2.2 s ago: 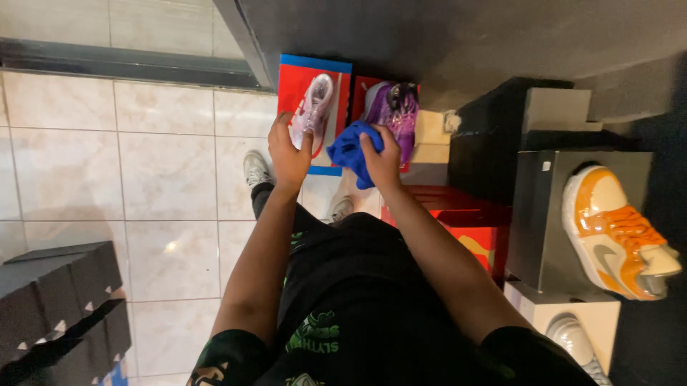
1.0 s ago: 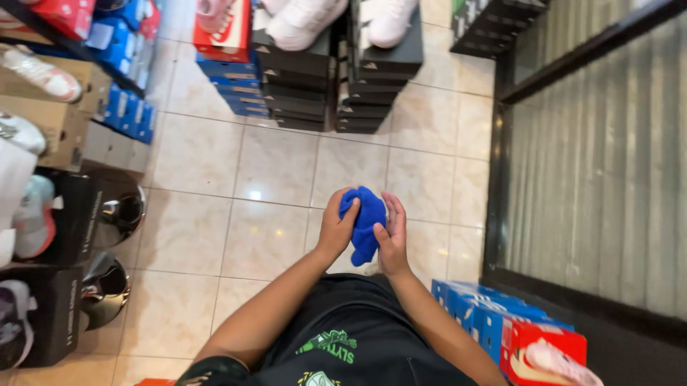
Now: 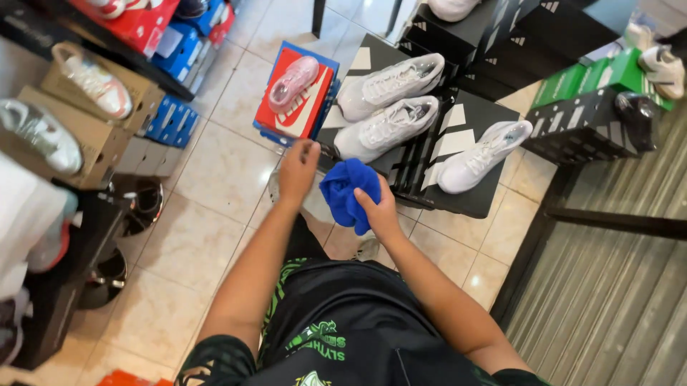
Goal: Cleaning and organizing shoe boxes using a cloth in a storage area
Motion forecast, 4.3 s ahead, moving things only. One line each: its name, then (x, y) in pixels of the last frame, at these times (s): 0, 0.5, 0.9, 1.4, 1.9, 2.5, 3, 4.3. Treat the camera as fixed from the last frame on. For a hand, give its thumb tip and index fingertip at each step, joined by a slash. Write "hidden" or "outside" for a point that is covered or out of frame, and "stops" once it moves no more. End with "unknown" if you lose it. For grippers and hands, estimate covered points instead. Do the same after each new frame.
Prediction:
blue cloth: (348, 193) (311, 136) (302, 69) (357, 38) outside outside (386, 42) (304, 135)
pink sneaker with bright pink swoosh: (293, 84) (299, 75) (336, 42) (391, 22) (365, 15) (353, 49) outside (296, 22)
left hand: (317, 148)/(313, 144) (298, 97)/(288, 71) (310, 85)/(307, 55) (345, 107)/(339, 69) (337, 28)/(357, 24) (341, 49)/(351, 35) (338, 19)/outside (302, 66)/(296, 41)
right hand: (350, 190)/(360, 172) (315, 133)/(330, 120) (299, 90)/(309, 58) (342, 90)/(332, 55) (425, 22)/(411, 15) outside (365, 57)/(396, 36) (315, 118)/(317, 136)

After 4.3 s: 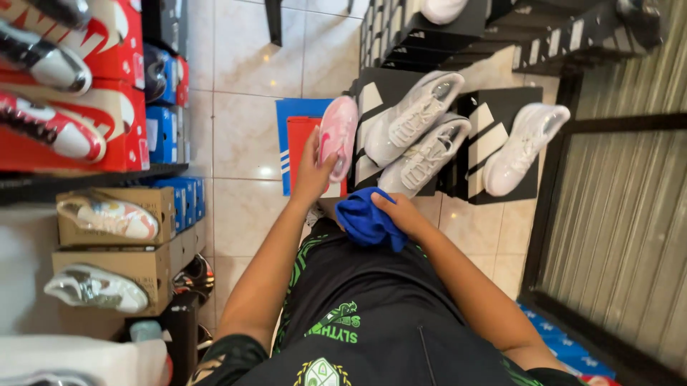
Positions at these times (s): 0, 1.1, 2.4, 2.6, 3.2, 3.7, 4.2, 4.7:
blue cloth: (367, 218) (381, 192) (315, 158) (383, 125) (416, 171) (443, 176) (366, 125) (307, 240)
pink sneaker with bright pink swoosh: (337, 137) (394, 93) stops
red Nike shoe box: (306, 150) (308, 162) (329, 147) (329, 158) (336, 96) (316, 117) (370, 210) (356, 149)
left hand: (338, 152)/(318, 125) (304, 172)/(276, 168) (328, 192)/(296, 149) (308, 187)/(288, 149) (306, 140)/(306, 128) (298, 166)/(266, 123) (345, 236)/(335, 174) (288, 182)/(282, 132)
right hand: (370, 197)/(379, 212) (394, 171)/(395, 189) (317, 210)/(310, 171) (381, 162)/(385, 135) (357, 197)/(367, 182) (465, 194)/(479, 172) (377, 144)/(381, 141) (394, 250)/(372, 238)

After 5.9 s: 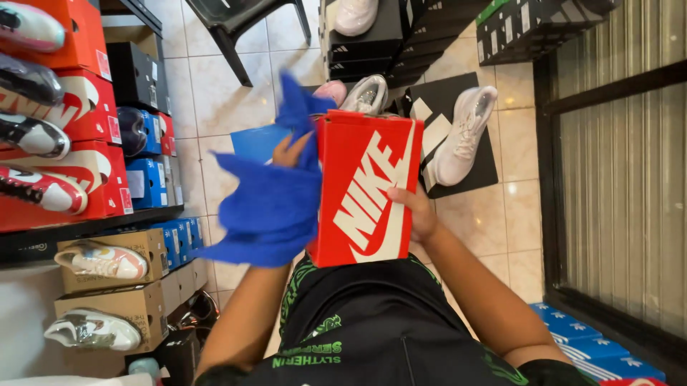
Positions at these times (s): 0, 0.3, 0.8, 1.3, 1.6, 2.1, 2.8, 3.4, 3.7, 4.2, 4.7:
blue cloth: (270, 198) (299, 203) (261, 181) (265, 279) (328, 183) (316, 222) (302, 230) (300, 266) (278, 214) (260, 174) (267, 154)
red Nike shoe box: (366, 189) (385, 168) (353, 209) (477, 137) (434, 146) (363, 126) (373, 121) (379, 125) stops
blue Adidas shoe box: (258, 146) (258, 146) (258, 146) (258, 146) (258, 146) (258, 146) (258, 146) (258, 146) (258, 146) (258, 146) (271, 157)
left hand: (324, 167)/(315, 141) (336, 154)/(333, 164) (295, 133)/(282, 118) (280, 261)/(286, 237) (382, 184)/(359, 171) (356, 198)/(331, 186) (339, 236)/(333, 215) (308, 262)/(316, 259) (267, 244)/(269, 241) (232, 184)/(230, 182) (255, 187)/(246, 182)
right hand: (395, 188)/(393, 167) (408, 175)/(404, 155) (377, 203)/(381, 181) (499, 152)/(503, 142) (464, 151)/(467, 141) (389, 120)/(397, 114) (394, 139)/(420, 112) (304, 266)/(302, 254) (274, 193)/(285, 178) (256, 177)/(270, 156) (263, 177)/(263, 157)

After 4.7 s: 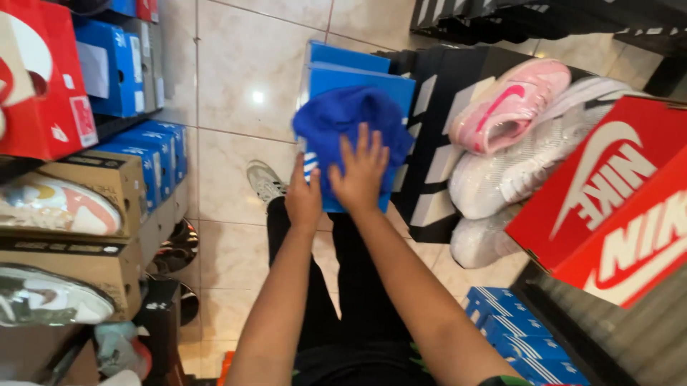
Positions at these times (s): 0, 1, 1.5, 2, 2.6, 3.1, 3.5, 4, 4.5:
blue cloth: (352, 129) (327, 119) (318, 76) (299, 190) (287, 218) (362, 171) (338, 140) (378, 69) (406, 111)
left hand: (317, 171)/(302, 155) (303, 192)/(287, 158) (324, 106)/(315, 90) (309, 189)/(306, 186) (281, 229)/(284, 226) (299, 185)/(295, 173) (314, 154)/(305, 140) (320, 142)/(307, 121) (318, 139)/(303, 118)
right hand: (335, 163)/(345, 133) (314, 164)/(318, 136) (349, 165)/(368, 141) (351, 164)/(368, 140) (349, 171)/(367, 144) (357, 190)/(386, 166) (332, 167)/(342, 144) (366, 82)/(390, 55) (388, 133)/(415, 129)

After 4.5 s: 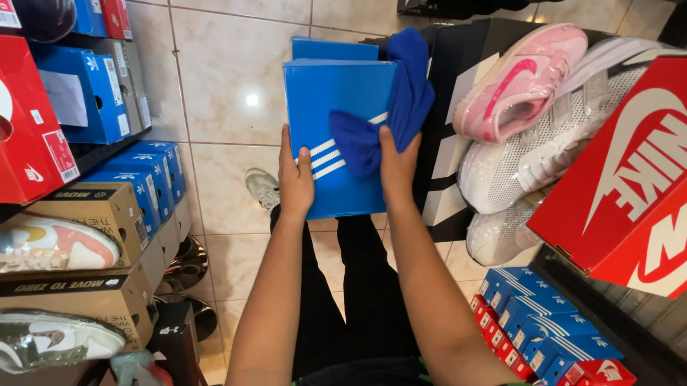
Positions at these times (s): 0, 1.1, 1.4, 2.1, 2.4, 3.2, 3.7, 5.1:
blue cloth: (395, 102) (239, 183) (233, 190) (262, 121) (287, 164) (372, 146) (327, 276) outside
blue Adidas shoe box: (339, 137) (299, 152) (283, 152) (280, 150) (282, 150) (329, 153) (336, 127) outside
left hand: (303, 145)/(284, 124) (282, 158)/(293, 145) (246, 169)/(265, 153) (210, 181)/(248, 161) (201, 184)/(249, 162) (277, 165)/(260, 136) (305, 160)/(280, 136) outside
right hand: (378, 128)/(407, 119) (255, 230)/(265, 188) (240, 248)/(246, 207) (258, 165)/(271, 144) (302, 194)/(311, 175) (362, 163)/(363, 160) (377, 291)/(368, 285) outside

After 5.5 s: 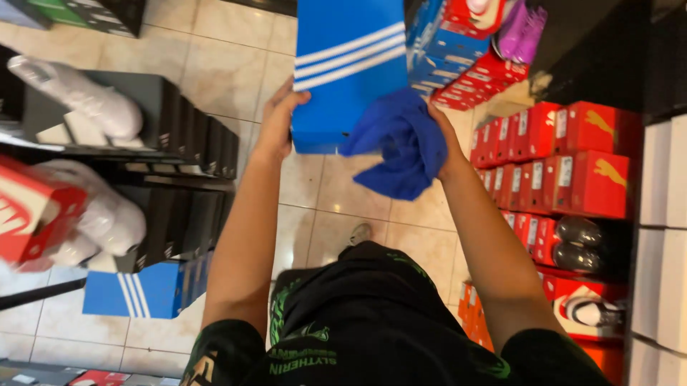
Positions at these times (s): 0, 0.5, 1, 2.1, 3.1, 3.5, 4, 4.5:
blue cloth: (399, 143) (399, 108) (359, 84) (365, 86) (365, 72) (381, 51) (310, 121) (203, 306)
blue Adidas shoe box: (350, 64) outside (368, 29) (377, 51) stops
left hand: (307, 95)/(299, 74) outside (353, 41)/(344, 36) (363, 62)/(357, 55) (355, 59)/(355, 62) (366, 24)/(365, 31) (279, 120)/(282, 122) (172, 327)/(176, 317)
right hand: (406, 134)/(397, 129) (418, 63)/(409, 65) (378, 64)/(379, 80) (384, 71)/(383, 80) (375, 56)/(380, 62) (387, 50)/(390, 43) (314, 126)/(298, 96) (201, 306)/(179, 285)

